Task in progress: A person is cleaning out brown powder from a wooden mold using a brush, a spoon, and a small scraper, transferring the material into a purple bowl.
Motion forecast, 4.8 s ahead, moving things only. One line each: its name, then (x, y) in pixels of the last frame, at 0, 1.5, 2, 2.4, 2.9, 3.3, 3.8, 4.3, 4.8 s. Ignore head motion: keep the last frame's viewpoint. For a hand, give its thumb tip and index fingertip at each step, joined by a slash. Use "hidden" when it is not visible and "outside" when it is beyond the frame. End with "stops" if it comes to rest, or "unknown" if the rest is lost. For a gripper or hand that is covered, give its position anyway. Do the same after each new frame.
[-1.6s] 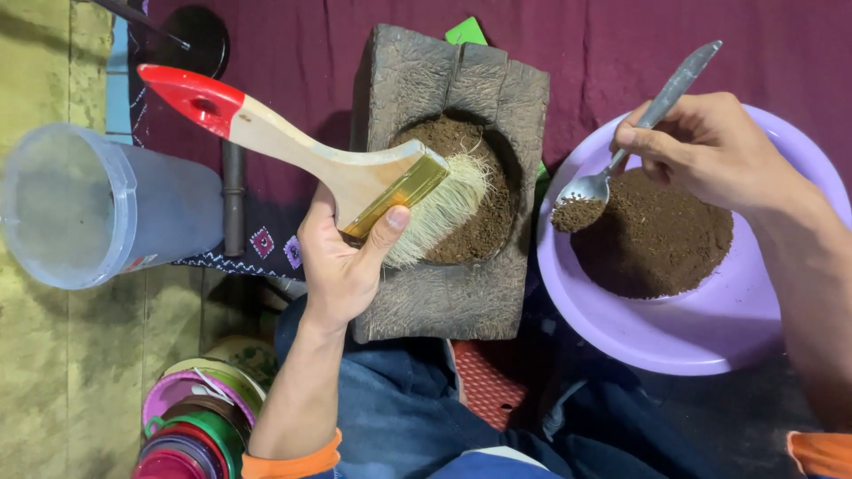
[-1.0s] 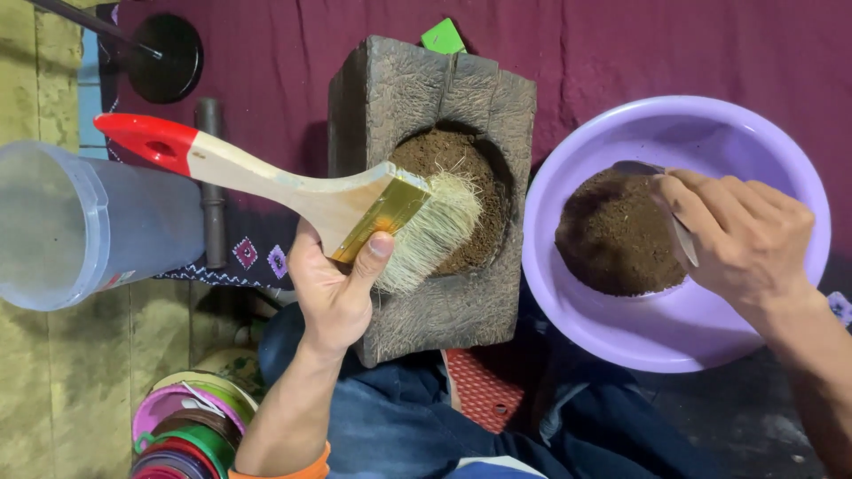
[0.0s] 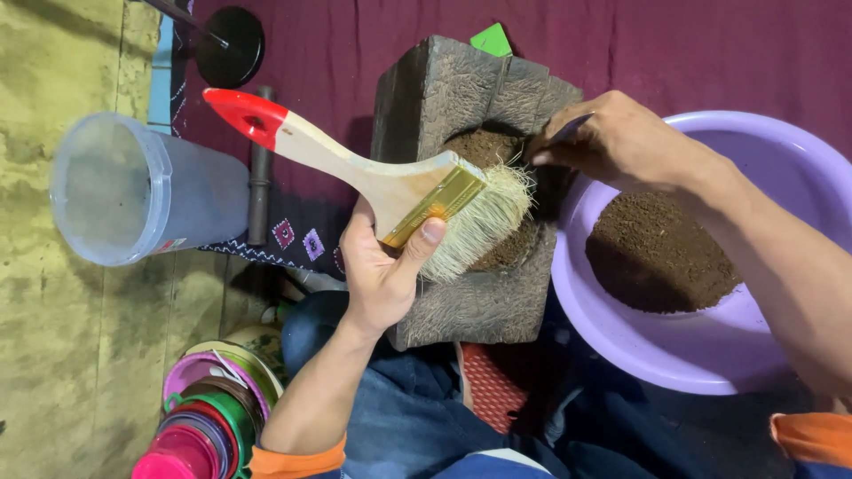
wide paintbrush with red-tipped wooden handle: (393, 188) (396, 192) (395, 192) (403, 191) (393, 186) (381, 181) (375, 181) (382, 183) (391, 185)
metal spoon: (549, 144) (539, 174) (545, 171) (619, 173) (727, 214) (580, 160) (542, 200) (534, 198) (570, 150)
left hand: (436, 229)/(416, 187) (443, 225)/(421, 194) (443, 226)/(421, 192) (448, 233)/(424, 193) (441, 229)/(419, 190) (412, 214)/(398, 171) (411, 217)/(393, 170) (418, 221)/(403, 177) (425, 224)/(408, 182)
right hand: (550, 164)/(542, 159) (531, 194)/(558, 206) (536, 190)/(544, 201) (614, 182)/(601, 185) (723, 220)/(717, 204) (563, 164)/(558, 156) (540, 203)/(528, 201) (532, 218)/(520, 207) (568, 171)/(559, 154)

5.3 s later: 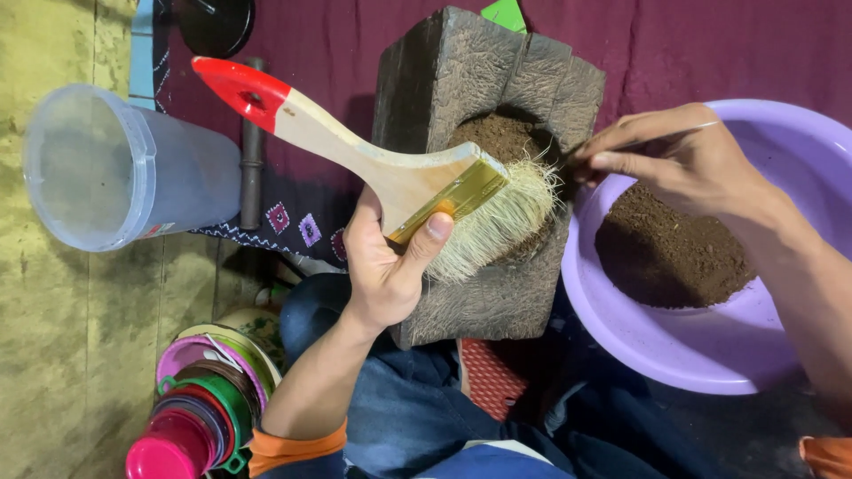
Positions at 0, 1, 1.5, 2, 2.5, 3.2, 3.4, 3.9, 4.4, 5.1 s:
wide paintbrush with red-tipped wooden handle: (406, 178) (406, 182) (405, 182) (410, 184) (519, 245) (446, 212) (372, 189) (355, 161) (330, 145) (282, 165)
metal spoon: (599, 150) (564, 162) (566, 169) (668, 170) (792, 195) (778, 186) (810, 175) (708, 232) (588, 246) (584, 178)
wooden block mold with round hollow: (495, 180) (496, 181) (492, 180) (497, 179) (515, 176) (515, 176) (515, 176) (512, 181) (498, 179) (491, 178)
left hand: (442, 225)/(423, 173) (443, 227)/(424, 175) (443, 225)/(422, 175) (448, 230)/(425, 185) (511, 294)/(497, 256) (490, 246)/(472, 201) (422, 212)/(390, 175) (393, 184)/(374, 134) (369, 164)/(340, 119) (318, 156)/(268, 119)
right hand: (603, 175)/(589, 158) (572, 177)/(580, 188) (561, 189)/(570, 202) (671, 174)/(655, 172) (792, 186)/(805, 180) (786, 182)/(788, 175) (840, 205)/(848, 184) (683, 223)/(688, 203) (589, 260)/(563, 243) (599, 190)/(592, 130)

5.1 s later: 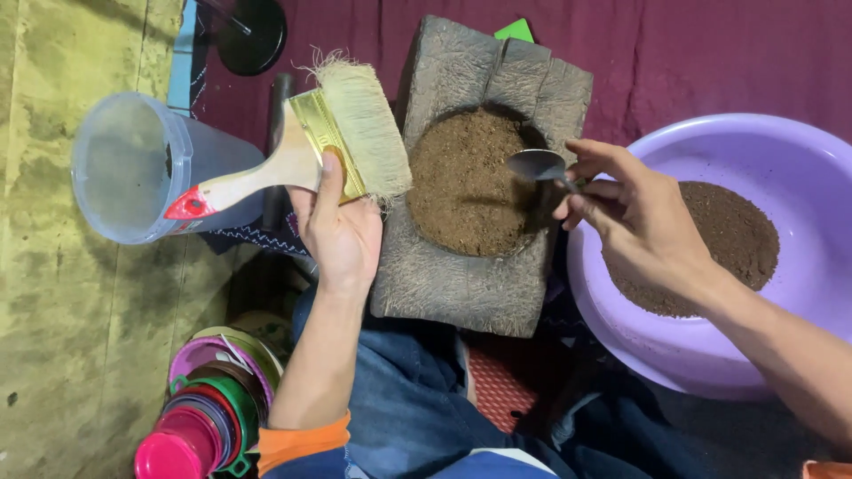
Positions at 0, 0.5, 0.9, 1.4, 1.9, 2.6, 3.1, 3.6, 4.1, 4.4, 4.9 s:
wide paintbrush with red-tipped wooden handle: (293, 160) (314, 152) (306, 118) (520, 173) (373, 68) (361, 87) (366, 91) (360, 91) (362, 90) (365, 97) (393, 87)
metal spoon: (566, 180) (540, 141) (536, 146) (540, 147) (543, 149) (508, 131) (488, 146) (489, 147) (492, 130) (486, 139) (492, 129)
left hand: (323, 152)/(283, 121) (347, 157)/(310, 106) (364, 113)/(310, 51) (472, 190)/(526, 124) (426, 82)/(392, 7) (404, 78)/(367, 27) (408, 80)/(372, 25) (403, 78)/(368, 25) (404, 78)/(364, 25) (407, 80)/(370, 28) (425, 85)/(400, 30)
right hand: (580, 191)/(572, 136) (542, 148)/(540, 148) (538, 157)/(539, 158) (530, 168)/(533, 163) (545, 159)/(544, 153) (519, 152)/(512, 119) (506, 154)/(492, 128) (511, 160)/(499, 134) (511, 146)/(504, 115) (507, 150)/(500, 124) (516, 146)/(506, 118)

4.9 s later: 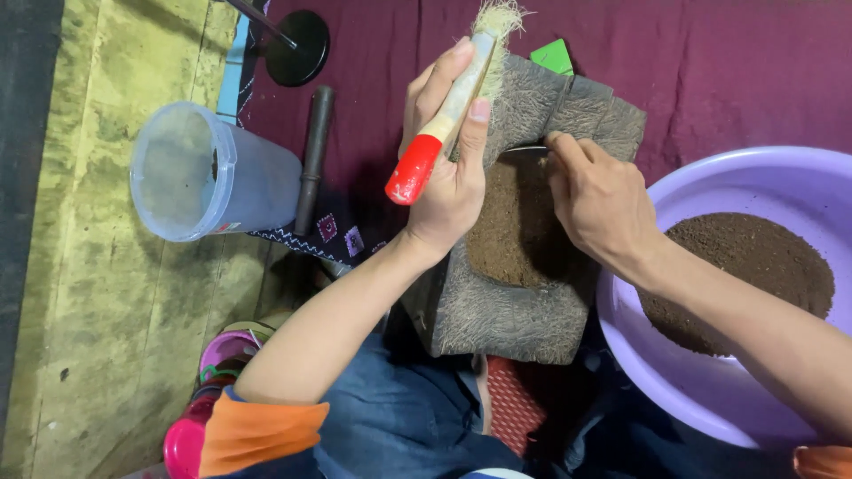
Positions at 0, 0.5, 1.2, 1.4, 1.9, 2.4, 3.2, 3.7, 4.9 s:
wide paintbrush with red-tipped wooden handle: (453, 106) (444, 112) (452, 108) (472, 102) (474, 101) (475, 96) (484, 72) (477, 70) (461, 83)
metal spoon: (539, 149) (515, 206) (529, 181) (524, 178) (522, 157) (516, 171) (505, 212) (527, 200) (514, 219)
wooden block mold with round hollow: (532, 213) (534, 212) (535, 224) (535, 222) (533, 221) (532, 230) (529, 225) (523, 224) (519, 236)
left hand: (484, 106)/(467, 53) (482, 102)/(460, 51) (488, 110)/(466, 57) (488, 112)/(475, 59) (485, 113)/(477, 58) (486, 121)/(468, 65) (474, 97)/(474, 44) (465, 102)/(471, 57) (469, 113)/(455, 57)
right hand: (562, 166)/(554, 139) (537, 223)/(541, 208) (544, 189)/(547, 175) (541, 186)/(547, 170) (538, 170)/(541, 156) (526, 181)/(542, 180) (525, 218)/(543, 215) (536, 208)/(555, 200) (532, 225)/(548, 222)

